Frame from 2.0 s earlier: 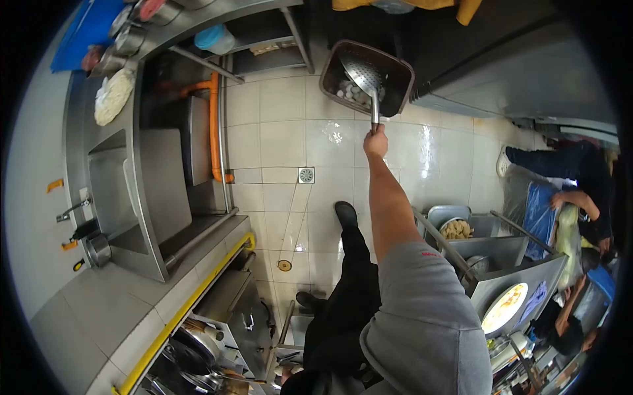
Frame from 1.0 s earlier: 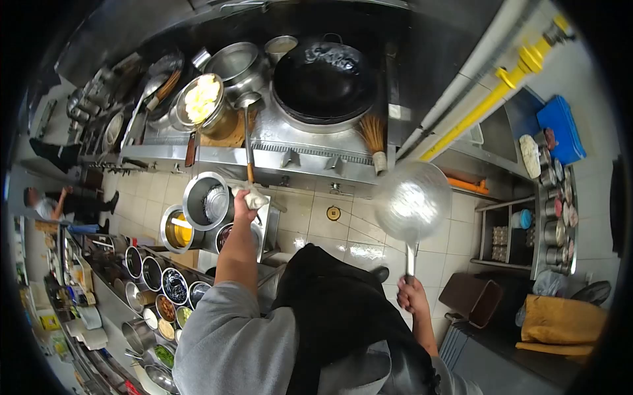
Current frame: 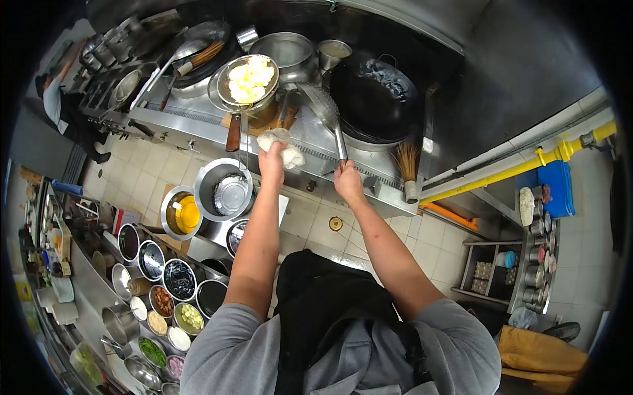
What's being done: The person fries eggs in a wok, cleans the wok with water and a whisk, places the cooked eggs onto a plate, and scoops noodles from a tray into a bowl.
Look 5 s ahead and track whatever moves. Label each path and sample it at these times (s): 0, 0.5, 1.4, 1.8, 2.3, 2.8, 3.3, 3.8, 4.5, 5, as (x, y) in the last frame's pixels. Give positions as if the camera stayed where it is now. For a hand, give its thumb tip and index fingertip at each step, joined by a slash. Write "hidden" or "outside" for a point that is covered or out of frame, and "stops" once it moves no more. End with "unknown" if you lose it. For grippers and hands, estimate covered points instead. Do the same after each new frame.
perforated steel skimmer: (320, 107) (319, 120) (300, 124) stops
white cloth: (282, 149) (283, 150) (329, 129) (330, 165) (295, 376) outside (298, 390) hidden hidden hidden
long steel ladle with wooden grip: (284, 109) (284, 109) (284, 109) (296, 108) (314, 107) (337, 50) (366, 77) (367, 95) (301, 84) (265, 99)
wire mesh strainer with metal handle: (248, 81) (248, 81) (248, 81) (248, 81) (248, 81) (248, 81) (248, 81) (249, 83) (236, 52) (238, 45)
batch of fried eggs: (250, 80) (250, 80) (250, 80) (250, 80) (250, 80) (250, 80) (250, 80) (251, 82) (239, 51) (241, 44)
left hand: (280, 143)/(278, 139) (282, 143)/(279, 140) (290, 150)/(292, 147) (318, 165)/(308, 159) (282, 360)/(279, 361) outside (221, 162)/(209, 167) (246, 129)/(242, 133) (218, 97)/(215, 101) (216, 87)/(213, 91)
right hand: (339, 171)/(347, 166) (340, 175)/(347, 172) (306, 162)/(301, 179) (294, 128)/(294, 136) (308, 124)/(316, 128) (343, 87)/(338, 89) (376, 107)/(377, 115) (377, 137)/(375, 137) (306, 110)/(306, 112) (269, 114)/(274, 119)

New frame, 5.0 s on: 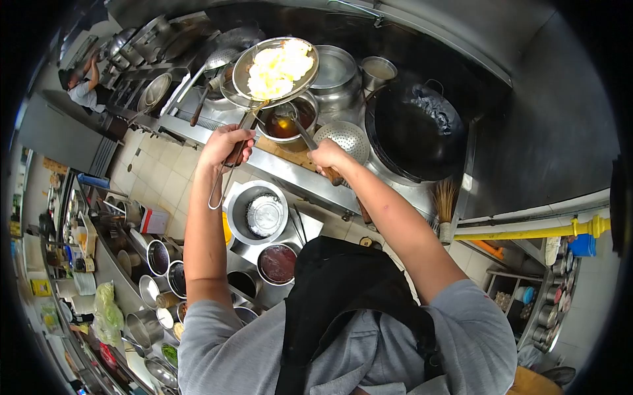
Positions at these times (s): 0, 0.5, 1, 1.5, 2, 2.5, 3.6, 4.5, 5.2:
long steel ladle with wooden grip: (307, 138) (313, 137) (330, 138) (392, 147) (439, 170) (443, 166) (343, 148) (341, 169) (341, 169)
wire mesh strainer with metal handle: (276, 71) (276, 73) (272, 69) (277, 78) (291, 100) (289, 108) stops
batch of fried eggs: (279, 70) (278, 73) (274, 69) (279, 78) (292, 100) (291, 107) stops
left hand: (252, 131)/(249, 134) (250, 134)/(249, 137) (248, 129)/(246, 133) (256, 138)/(253, 141) (273, 160)/(269, 160) (274, 162)/(272, 162) (383, 224)/(382, 220) (419, 188)/(422, 182) (365, 328)/(362, 322)
right hand: (311, 156)/(316, 162) (321, 149)/(320, 154) (341, 152)/(336, 158) (407, 173)/(395, 175) (449, 193)/(438, 193) (442, 183)/(439, 185) (345, 181)/(353, 169) (414, 257)/(413, 259) (403, 246)/(402, 246)

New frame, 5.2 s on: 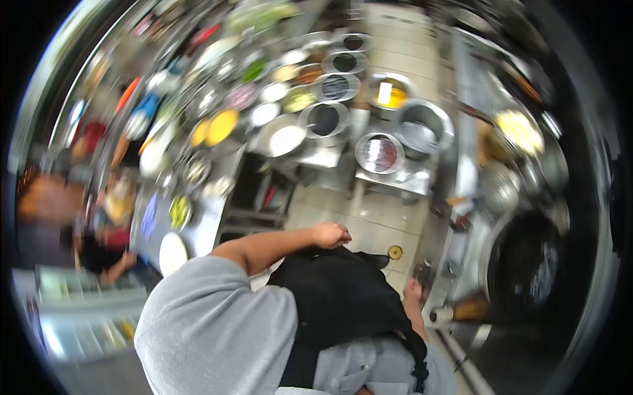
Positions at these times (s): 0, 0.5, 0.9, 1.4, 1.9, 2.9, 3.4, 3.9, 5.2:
left hand: (344, 243)/(349, 240) (252, 281)/(254, 279) (245, 280)/(247, 280) (251, 277)/(253, 275) (252, 273)/(255, 270) (253, 272)/(255, 270) (260, 266)/(261, 264) (291, 245)/(294, 243) (332, 227)/(333, 226)

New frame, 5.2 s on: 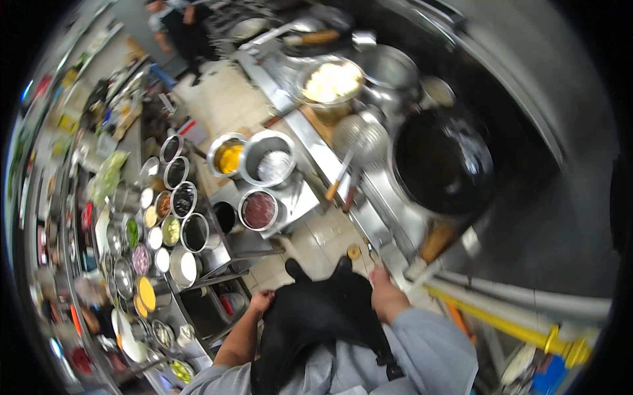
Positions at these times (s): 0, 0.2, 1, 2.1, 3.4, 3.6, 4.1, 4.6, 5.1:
wire mesh strainer with metal handle: (330, 83) (330, 83) (330, 83) (330, 83) (330, 83) (329, 83) (318, 65) (226, 235) (202, 389)
batch of fried eggs: (331, 82) (331, 82) (331, 82) (331, 82) (331, 82) (330, 82) (319, 64) (219, 255) (200, 394)
left hand: (274, 294)/(275, 293) (274, 306)/(274, 303) (315, 393)/(315, 391) outside (286, 367)/(289, 365) (286, 355)/(288, 353) (286, 354)/(288, 352) (268, 387)/(269, 383) outside
right hand: (375, 263)/(372, 269) (375, 263)/(373, 267) (319, 313)/(323, 314) outside (251, 125)/(245, 134) (267, 118)/(262, 121) (295, 139)/(295, 140) (285, 364)/(280, 359) outside

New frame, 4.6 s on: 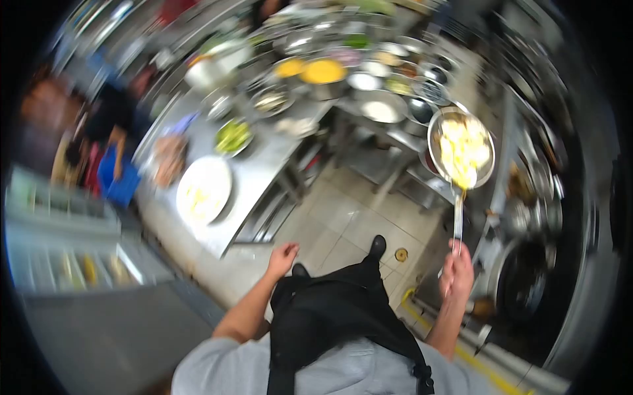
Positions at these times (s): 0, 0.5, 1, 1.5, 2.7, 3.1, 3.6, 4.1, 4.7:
wire mesh strainer with metal handle: (461, 148) (223, 172) (200, 179) (200, 178) (194, 151) (209, 143) (391, 88) hidden (569, 338)
batch of fried eggs: (463, 150) (223, 171) (198, 183) (198, 189) (206, 191) stops
left hand: (296, 248)/(297, 245) (199, 238)/(196, 235) (196, 218)/(176, 219) (204, 220)/(175, 221) (205, 220)/(175, 221) (191, 240)/(182, 238) (285, 251)/(290, 259) (336, 245)/(332, 240) (369, 232)/(365, 229)
right hand: (457, 250)/(453, 243) (260, 257)/(260, 251) (232, 241)/(233, 236) (231, 238)/(233, 233) (240, 221)/(240, 213) (254, 224)/(252, 218) (400, 264)/(393, 248) (576, 292)/(583, 291) (562, 335)/(558, 339)

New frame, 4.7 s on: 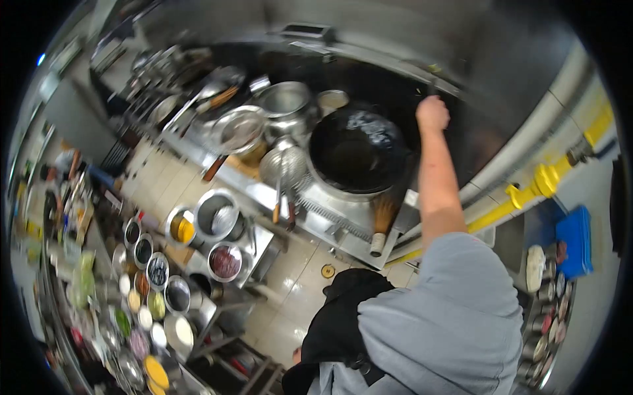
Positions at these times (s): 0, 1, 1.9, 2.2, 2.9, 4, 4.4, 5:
wire mesh strainer with metal handle: (434, 72) (234, 131) (234, 131) (234, 131) (234, 131) hidden hidden hidden
left hand: (298, 343)/(295, 344) (334, 378)/(331, 378) outside outside outside outside outside outside
right hand: (433, 101)/(436, 104) (233, 165)/(227, 171) outside outside outside outside outside outside

